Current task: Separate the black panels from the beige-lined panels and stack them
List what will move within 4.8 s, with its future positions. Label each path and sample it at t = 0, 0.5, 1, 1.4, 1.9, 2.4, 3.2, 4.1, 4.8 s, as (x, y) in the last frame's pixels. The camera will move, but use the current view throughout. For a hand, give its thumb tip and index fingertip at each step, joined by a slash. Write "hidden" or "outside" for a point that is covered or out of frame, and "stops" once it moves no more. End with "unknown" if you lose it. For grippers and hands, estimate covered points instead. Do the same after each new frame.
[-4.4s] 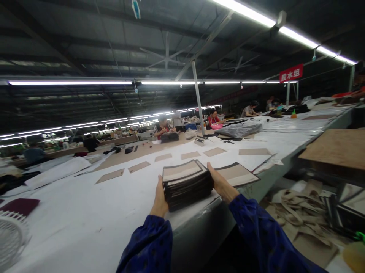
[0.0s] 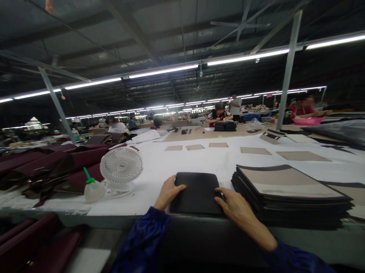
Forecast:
beige-lined black panel: (285, 182) (285, 182) (283, 182) (280, 182) (274, 173) (198, 187) (195, 194) (195, 194) hidden
beige-lined black panel: hidden hidden hidden hidden hidden (285, 183) (273, 183) (201, 171) (197, 192)
left hand: (184, 186)/(180, 179) (184, 186)/(179, 176) (261, 193)/(262, 186) (251, 183)/(247, 188) (246, 177)/(235, 175) (174, 191)/(170, 188) (212, 198)/(209, 193) (182, 174)/(178, 166) (185, 183)/(176, 172)
right hand: (216, 197)/(214, 191) (272, 180)/(269, 169) unknown

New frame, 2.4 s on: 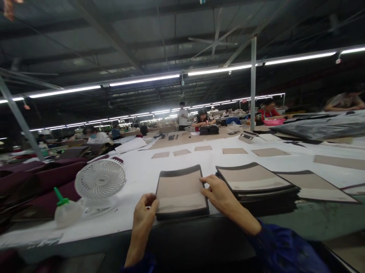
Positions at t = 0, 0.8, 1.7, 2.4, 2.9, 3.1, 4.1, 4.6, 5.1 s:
beige-lined black panel: (254, 177) (244, 179) (180, 175) (183, 196) (180, 201) stops
left hand: (160, 198)/(157, 196) (195, 199)/(193, 195) (166, 180)/(162, 173) (172, 189)/(163, 179) (171, 191)/(166, 181) (171, 190)/(164, 180) (184, 196)/(183, 189) (183, 196)/(182, 187) (184, 197)/(180, 185)
right hand: (204, 188)/(200, 181) (227, 185)/(228, 182) (207, 163)/(213, 152) (201, 200)/(200, 193) (229, 190)/(233, 177) (231, 191)/(237, 183) (198, 200)/(198, 189) (186, 219)/(183, 197) (200, 241)/(196, 214)

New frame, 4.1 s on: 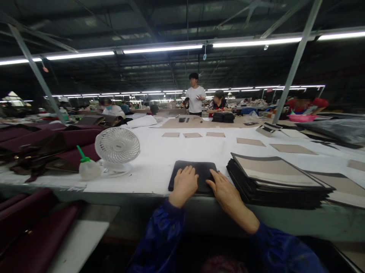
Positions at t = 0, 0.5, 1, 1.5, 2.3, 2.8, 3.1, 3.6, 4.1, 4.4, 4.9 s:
beige-lined black panel: (274, 170) (274, 170) (274, 170) (274, 170) (240, 133) (203, 153) (196, 160) (200, 172) (215, 173) stops
beige-lined black panel: hidden hidden hidden hidden (284, 171) (284, 171) (284, 171) (284, 171) (284, 171) (284, 171) (271, 171)
left hand: (196, 174)/(195, 168) (195, 174)/(194, 166) (197, 175)/(193, 164) (196, 174)/(193, 162) (195, 169)/(192, 160) (179, 153)/(185, 147) (176, 154)/(178, 151) (179, 168)/(179, 162) (181, 165)/(178, 160) (197, 169)/(195, 163) (242, 184)/(247, 175)
right hand: (210, 180)/(210, 170) (199, 194)/(199, 174) (212, 215)/(212, 191) (249, 193)/(252, 173) (258, 105)/(254, 102) (190, 173)/(185, 161) (216, 165)/(211, 159) (213, 177)/(211, 174) (253, 189)/(260, 174) (256, 185)/(255, 178) (305, 173)/(306, 179)

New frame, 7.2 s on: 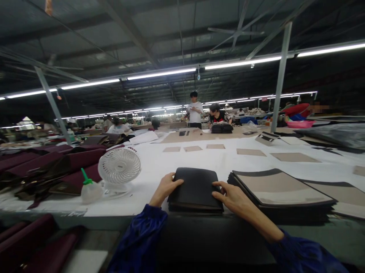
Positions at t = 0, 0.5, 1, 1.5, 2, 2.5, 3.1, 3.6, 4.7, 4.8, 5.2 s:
left hand: (183, 180)/(181, 180) (184, 186)/(175, 172) (167, 173)/(164, 170) (172, 193)/(176, 181) (177, 184)/(182, 181) (176, 189)/(179, 183) (180, 200)/(169, 178) (180, 202)/(168, 177) (178, 198)/(167, 175) stops
right hand: (214, 191)/(212, 186) (213, 196)/(212, 189) (199, 205)/(196, 199) (200, 206)/(196, 199) (200, 207)/(197, 201) (200, 207)/(197, 202) (199, 198)/(198, 191) (170, 185)/(170, 181) (170, 179)/(172, 175) (169, 178)/(170, 174) (172, 171)/(173, 170)

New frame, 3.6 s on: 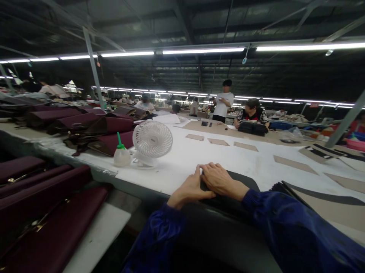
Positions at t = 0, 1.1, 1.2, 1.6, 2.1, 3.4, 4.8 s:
left hand: (215, 196)/(199, 164) (213, 191)/(200, 163) (212, 191)/(201, 163) (212, 191)/(203, 163) (211, 191)/(204, 164) (212, 190)/(204, 167) (211, 188)/(205, 169)
right hand: (202, 174)/(202, 170) (199, 167)/(200, 163) (199, 166)/(199, 162) (203, 160)/(202, 158) (199, 164)/(199, 159) (205, 158)/(204, 160) (200, 160)/(202, 158)

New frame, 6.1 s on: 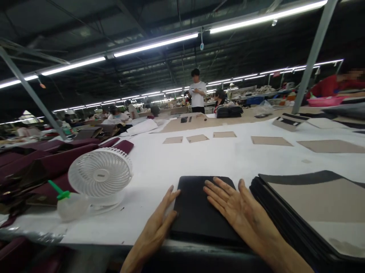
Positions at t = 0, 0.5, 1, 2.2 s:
left hand: (176, 210)/(177, 190) (177, 211)/(178, 190) (180, 203)/(176, 185) (182, 210)/(182, 189)
right hand: (240, 179)/(215, 178) (248, 182)/(215, 182) (212, 227)/(201, 202) (210, 231)/(200, 206)

